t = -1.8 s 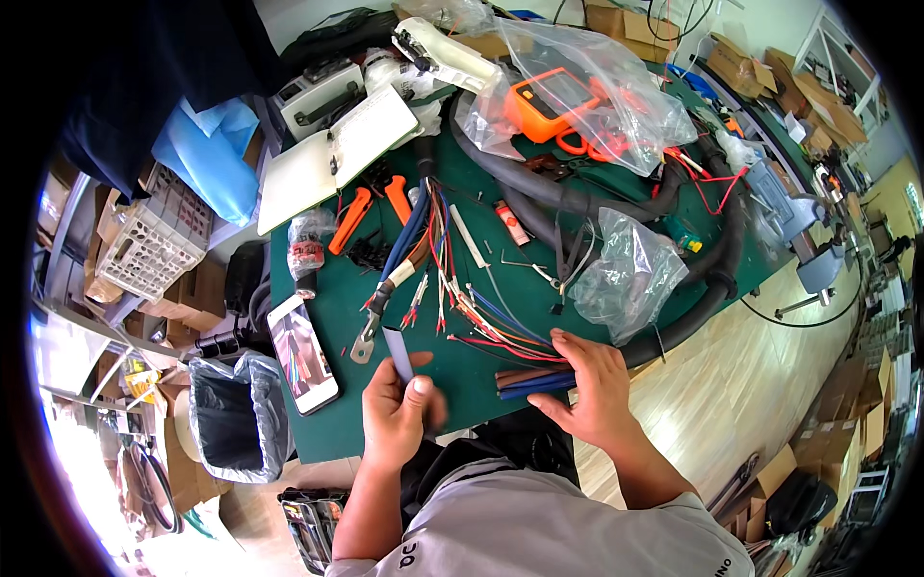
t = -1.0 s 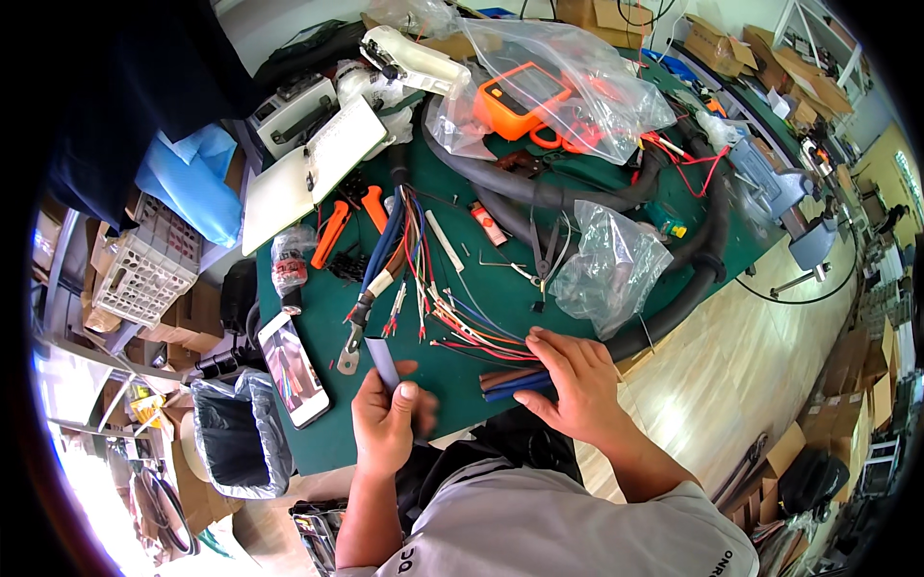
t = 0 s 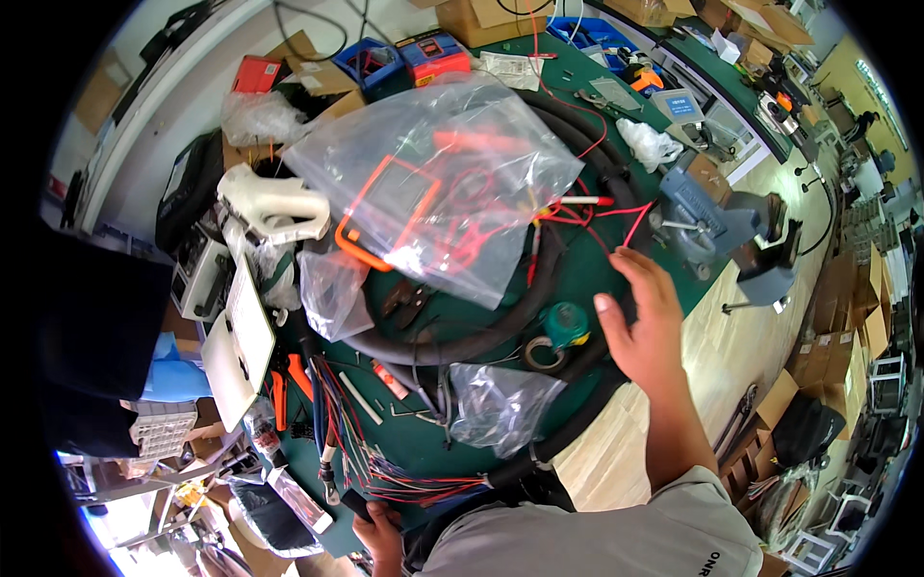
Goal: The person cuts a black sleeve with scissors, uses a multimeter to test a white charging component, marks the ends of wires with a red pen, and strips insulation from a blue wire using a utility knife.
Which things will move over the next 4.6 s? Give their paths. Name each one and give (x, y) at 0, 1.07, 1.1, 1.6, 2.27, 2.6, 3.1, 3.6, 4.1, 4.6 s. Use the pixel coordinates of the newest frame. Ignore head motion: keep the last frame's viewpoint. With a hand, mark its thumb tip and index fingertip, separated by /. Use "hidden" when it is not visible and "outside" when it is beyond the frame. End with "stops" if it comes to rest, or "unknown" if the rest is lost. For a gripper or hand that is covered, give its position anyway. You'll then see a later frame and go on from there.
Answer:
black heat-shrink sleeve: (357, 505) (369, 497) (369, 499) (410, 495) (396, 485) stops
large clear plastic bag: (440, 180) (440, 180) (440, 180) (440, 180) (431, 173) (432, 170) (483, 48) (515, 41) (521, 43) (486, 33)
left hand: (369, 500)/(383, 510) (387, 496)/(380, 502) (387, 497)/(378, 503) (431, 495)/(418, 484) (430, 481)/(425, 482) stops
right hand: (601, 298)/(619, 256) (599, 269)/(596, 242) (601, 264)/(597, 240) (614, 262)/(605, 247) (485, 276)/(498, 210) (486, 180)/(497, 142) (544, 25)/(536, 40) (576, 2)/(563, 9) (575, 6)/(564, 10) (452, 239)/(451, 228)

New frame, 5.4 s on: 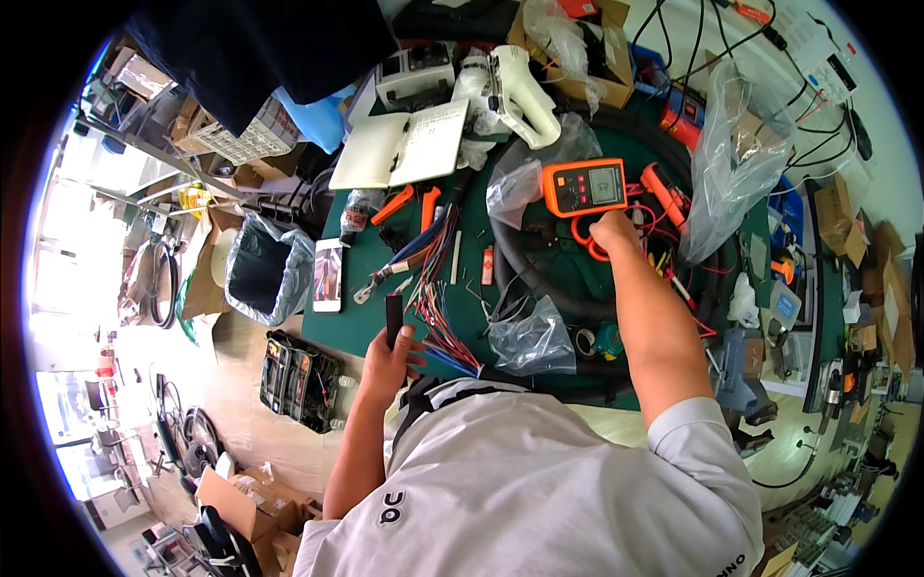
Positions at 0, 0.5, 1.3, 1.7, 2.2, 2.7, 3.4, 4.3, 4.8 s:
black heat-shrink sleeve: (394, 320) (405, 320) (480, 284) (520, 277) (539, 297) (541, 305) stops
orange-handled scissors: (598, 239) (617, 242) (670, 317) (654, 335) (589, 373) (588, 374) (589, 371) (585, 369) (582, 369)
left hand: (408, 325)/(412, 331) (420, 325)/(423, 332) (482, 304)/(484, 304) (516, 298)/(520, 306) (537, 318)/(538, 326) (531, 324)/(540, 336) (519, 328)/(539, 332) stops
right hand: (595, 231)/(605, 227) (612, 239)/(614, 238) (661, 303)/(663, 276) (629, 340)/(634, 294) (578, 376)/(565, 337) stops

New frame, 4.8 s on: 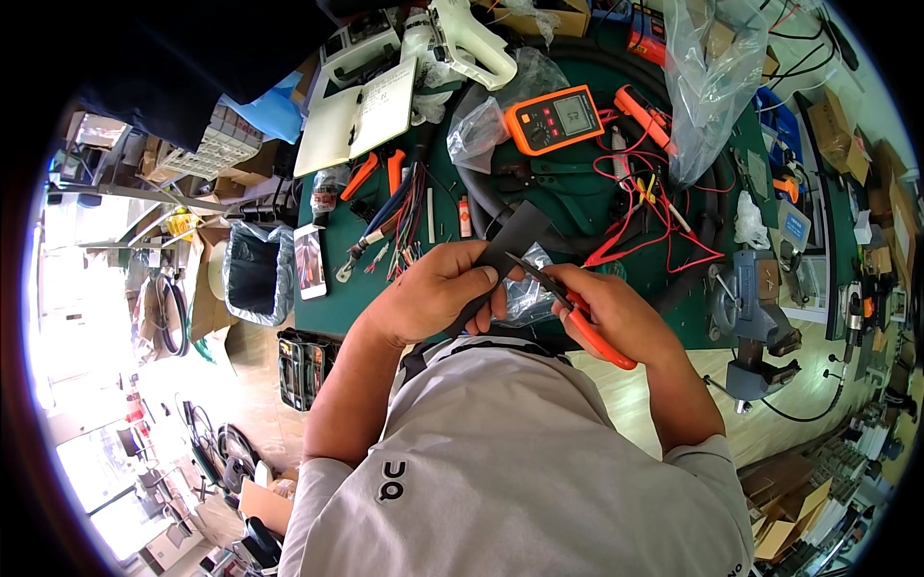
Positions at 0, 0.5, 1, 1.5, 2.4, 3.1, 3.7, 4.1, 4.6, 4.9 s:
black heat-shrink sleeve: (505, 250) (505, 251) (504, 251) (507, 258) (509, 259) (484, 252) (503, 255) stops
left hand: (493, 274)/(517, 275) (494, 274)/(517, 276) (495, 272)/(516, 280) (502, 269)/(516, 290) (508, 271)/(518, 294) (484, 263)/(507, 243) (500, 271)/(515, 268) (501, 273)/(520, 268) stops

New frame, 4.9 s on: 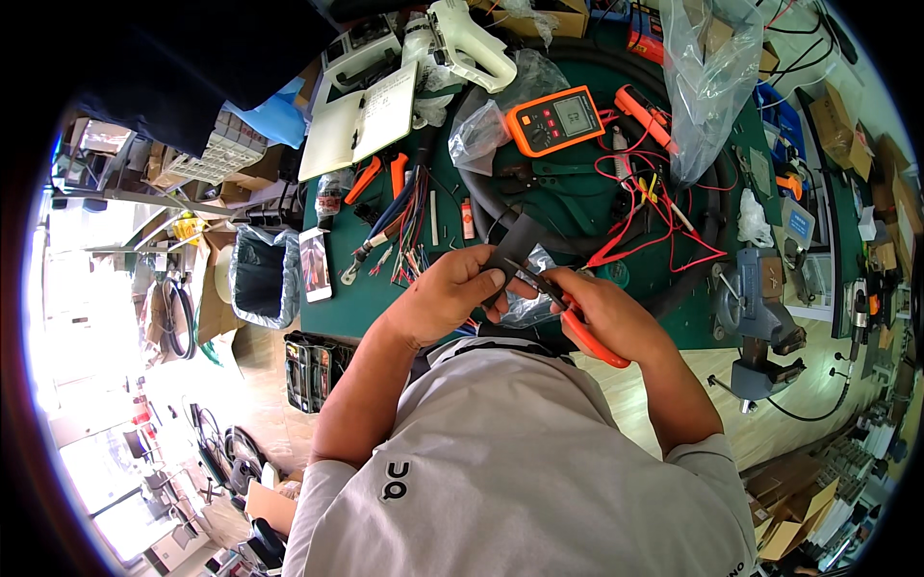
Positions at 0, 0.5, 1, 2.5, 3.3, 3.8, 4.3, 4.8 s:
black heat-shrink sleeve: (505, 260) (505, 259) (505, 260) (426, 268) (441, 243) (494, 247) (515, 228) (520, 255)
orange-handled scissors: (564, 310) (566, 311) (566, 309) (611, 300) (643, 283) stops
left hand: (503, 275)/(524, 266) (504, 274)/(525, 266) (504, 271)/(520, 271) (424, 253)/(443, 257) (450, 257)/(438, 246) (487, 223)/(507, 228) (527, 250)/(532, 214) (528, 282)/(524, 218)
right hand: (566, 314)/(544, 280) (567, 313)/(544, 283) (567, 313)/(547, 283) (601, 301)/(611, 278) (513, 240)/(523, 208) (507, 231)/(506, 223) (524, 237)/(539, 214) (527, 248)/(521, 240)

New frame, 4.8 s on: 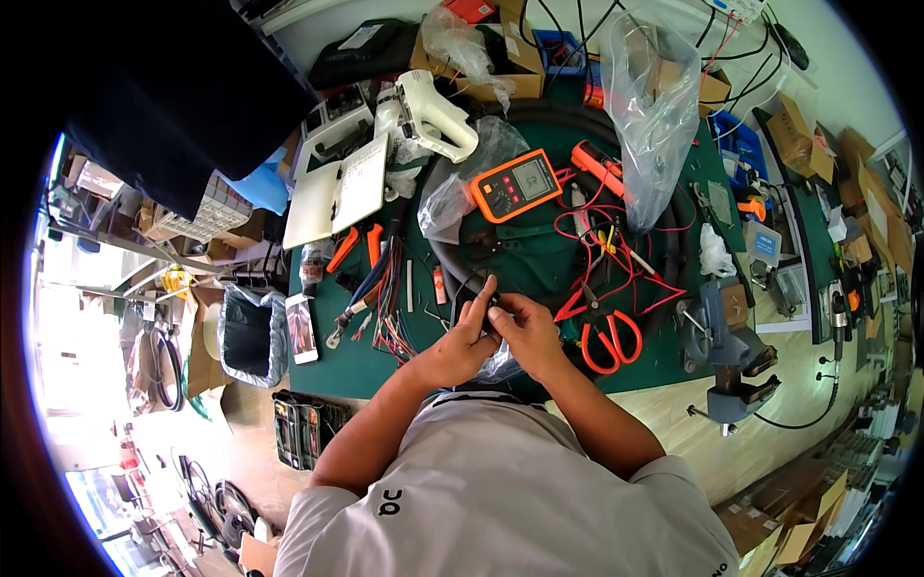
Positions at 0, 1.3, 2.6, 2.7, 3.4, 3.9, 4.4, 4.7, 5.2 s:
black heat-shrink sleeve: (487, 317) (477, 312) (562, 254) (574, 243) (657, 49) hidden hidden hidden hidden
left hand: (494, 342)/(488, 283) (490, 341)/(472, 272) (452, 356)/(445, 327) (448, 356)/(441, 329) (397, 368)/(395, 353) (408, 388)/(396, 371) (417, 396)/(407, 368) (416, 390)/(405, 364) (406, 377)/(394, 361)
right hand: (491, 311)/(487, 303) (474, 331)/(469, 307) (553, 250)/(541, 248) (568, 235)/(557, 231) (655, 49)/(664, 46) (532, 303)/(528, 288) (565, 364)/(564, 358) (527, 376)/(527, 369) (497, 344)/(496, 338)

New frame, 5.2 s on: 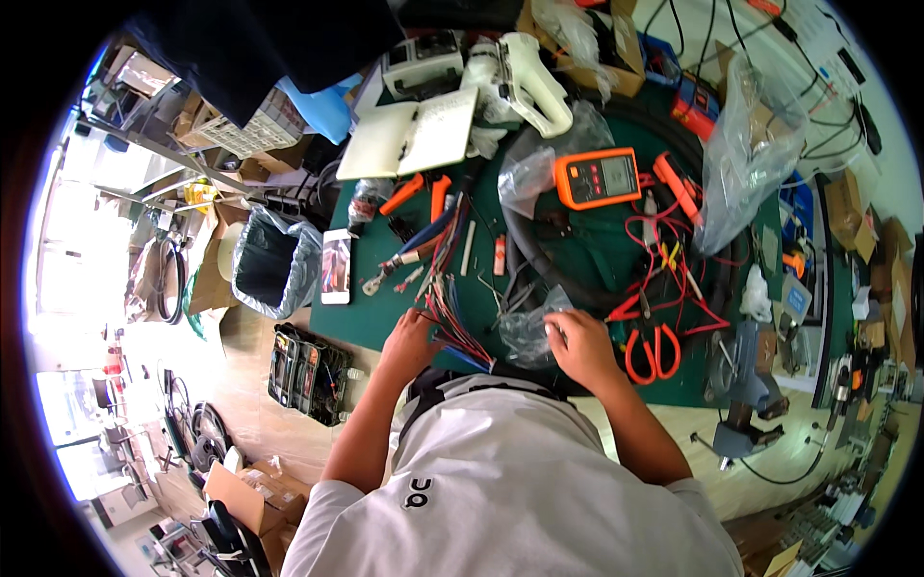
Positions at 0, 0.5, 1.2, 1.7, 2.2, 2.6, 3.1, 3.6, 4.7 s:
open notebook: (409, 136) (409, 136) (397, 117) (411, 126) (417, 127) (409, 127) stops
orange multimeter: (598, 177) (598, 177) (598, 177) (598, 177) (598, 177) (592, 178) (602, 187) (628, 197) (630, 218)
white charging gun housing: (534, 85) (534, 85) (534, 85) (534, 85) (534, 85) (522, 87) (531, 90) (517, 115) (571, 194)
left hand: (438, 342)/(429, 322) (415, 184)/(414, 147) (401, 136)/(407, 114) (404, 165)/(410, 132) (423, 185)/(422, 132) (511, 115)/(492, 81) (519, 93)/(511, 91) (502, 117)/(495, 117) (532, 89)/(528, 56)
right hand: (549, 329)/(549, 323) (539, 318)/(541, 312) (568, 266)/(570, 258) (584, 308)/(587, 301) (599, 268)/(616, 258) (576, 185)/(631, 194) (587, 176)/(646, 207) (601, 209)/(661, 192) (609, 267)/(626, 238)

